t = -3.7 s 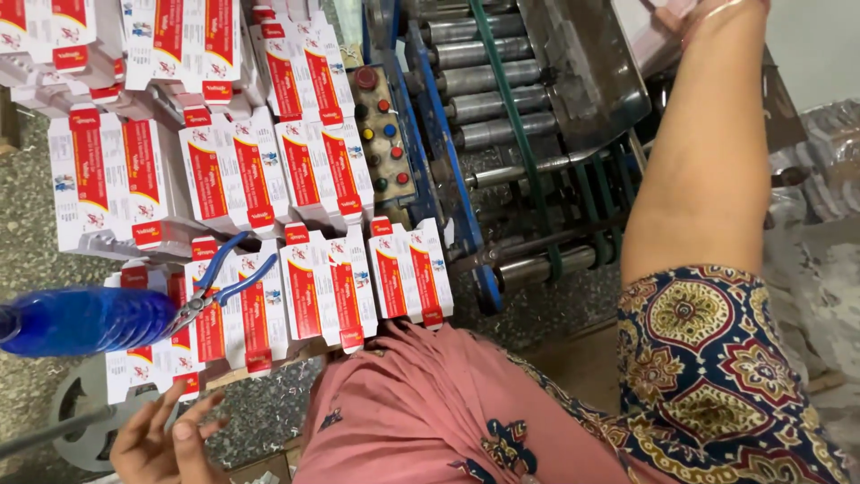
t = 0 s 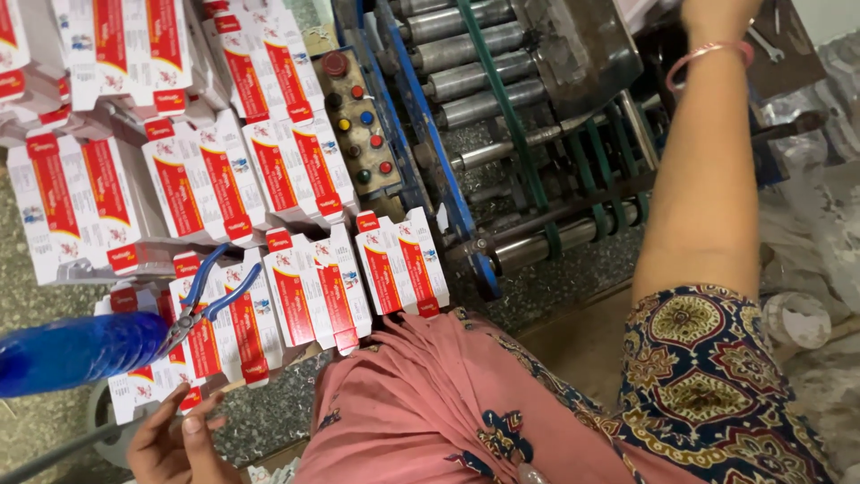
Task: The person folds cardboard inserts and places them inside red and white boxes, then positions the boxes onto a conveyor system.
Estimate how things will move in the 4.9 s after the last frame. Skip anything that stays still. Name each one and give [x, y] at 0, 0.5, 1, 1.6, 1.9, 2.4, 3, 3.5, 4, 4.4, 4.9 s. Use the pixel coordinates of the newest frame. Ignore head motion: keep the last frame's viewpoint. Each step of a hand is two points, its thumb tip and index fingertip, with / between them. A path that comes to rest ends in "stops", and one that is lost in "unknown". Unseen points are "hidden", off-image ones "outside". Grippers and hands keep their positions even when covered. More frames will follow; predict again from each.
stack of flat red and white cartons: hidden hidden hidden hidden hidden hidden hidden outside outside outside [175, 124]
left hand: [193, 412]/[171, 411] [237, 317]/[222, 301] [265, 296]/[252, 270] [229, 373]/[201, 344] [189, 405]/[152, 384] [126, 454]/[88, 451] [146, 443]/[110, 442] [138, 439]/[98, 438] [143, 445]/[100, 444] [133, 443]/[91, 440] [98, 329]/[105, 291]

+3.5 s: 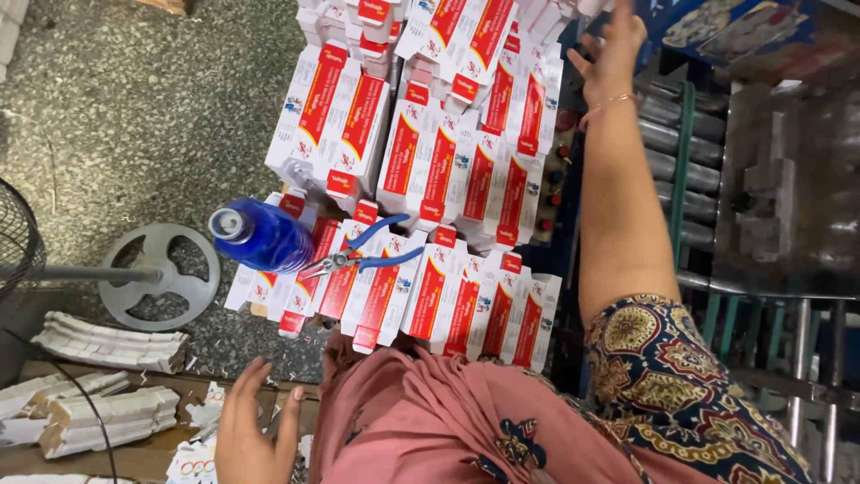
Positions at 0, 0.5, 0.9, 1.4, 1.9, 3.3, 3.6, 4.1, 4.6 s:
stack of flat red and white cartons: [589, 8] [593, 19] [596, 29] [565, 187] [462, 299] [451, 285] [449, 287] stops
left hand: [297, 394]/[266, 369] [293, 399]/[262, 374] [296, 397]/[265, 370] [372, 298]/[373, 256] [391, 337]/[398, 256] [433, 327]/[401, 260] [372, 285]/[381, 259] [381, 275]/[381, 264] [387, 271]/[382, 265]

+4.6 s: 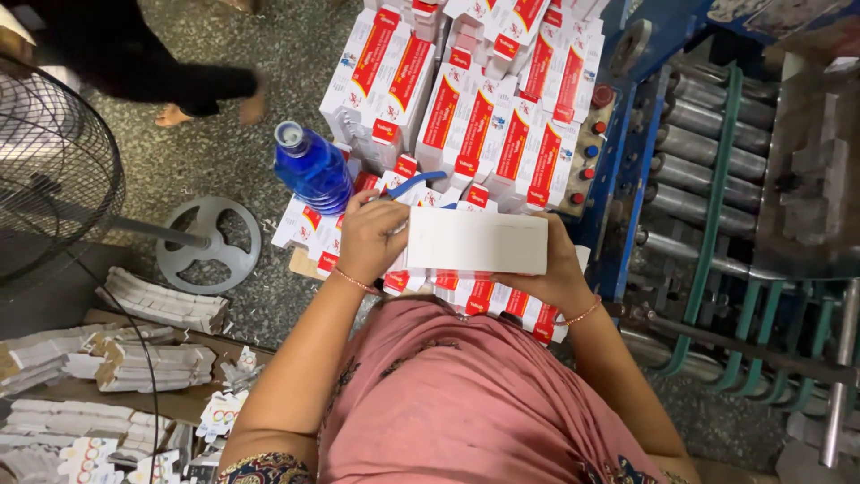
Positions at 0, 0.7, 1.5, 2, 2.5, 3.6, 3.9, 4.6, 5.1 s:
stack of flat red and white cartons: [477, 242] [471, 237] [483, 239] [484, 250] [492, 231] [477, 222] [505, 214] [493, 237] [441, 231]
left hand: [413, 221]/[408, 215] [413, 218]/[409, 206] [483, 276]/[481, 197] [467, 295]/[441, 220] [477, 280]/[440, 192] [471, 273]/[454, 233] [476, 218]/[477, 219] [461, 239]/[471, 225] [416, 260]/[434, 237]
right hand: [490, 279]/[524, 217] [490, 278]/[521, 218] [492, 288]/[530, 217] [504, 297]/[544, 235] [516, 279]/[578, 218] [476, 270]/[510, 216] [539, 228]/[501, 217] [532, 253]/[495, 239] [539, 301]/[579, 234]

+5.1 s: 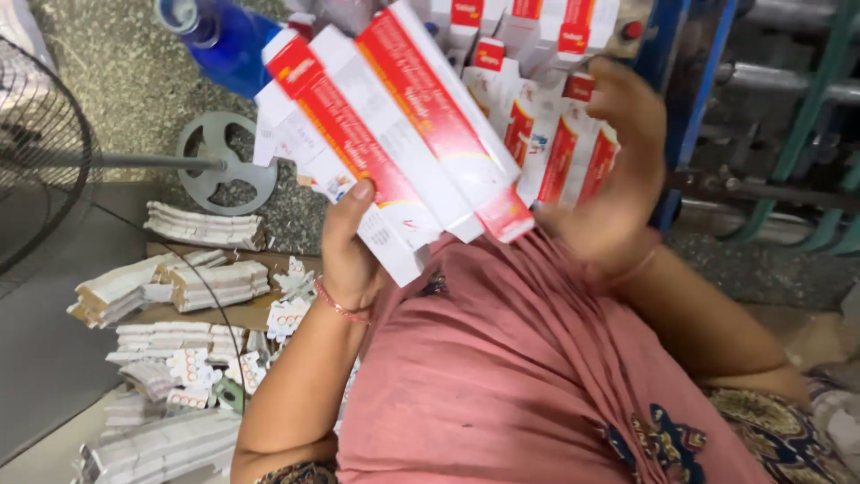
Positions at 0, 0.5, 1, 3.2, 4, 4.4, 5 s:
stack of flat red and white cartons: [392, 137] [392, 138] [471, 26] hidden outside stops
left hand: [364, 185]/[392, 145] [370, 173]/[399, 154] [316, 191]/[317, 30] [346, 206]/[319, 167] [344, 227]/[329, 197] [352, 220]/[338, 192] [341, 224]/[330, 195]
right hand: [523, 209]/[573, 100] [451, 207]/[433, 189] [566, 197]/[563, 117] unknown

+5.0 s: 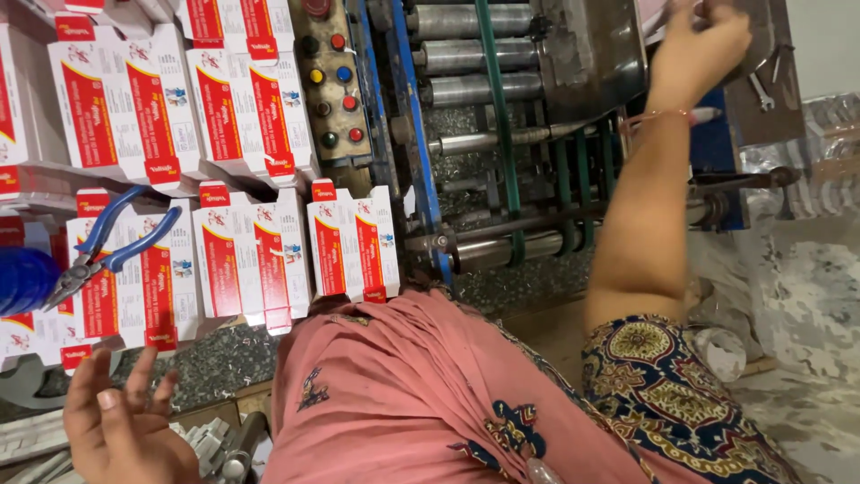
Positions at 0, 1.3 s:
left hand: [109, 395]/[95, 367] outside
right hand: outside/[702, 5] [455, 160]/[461, 161]

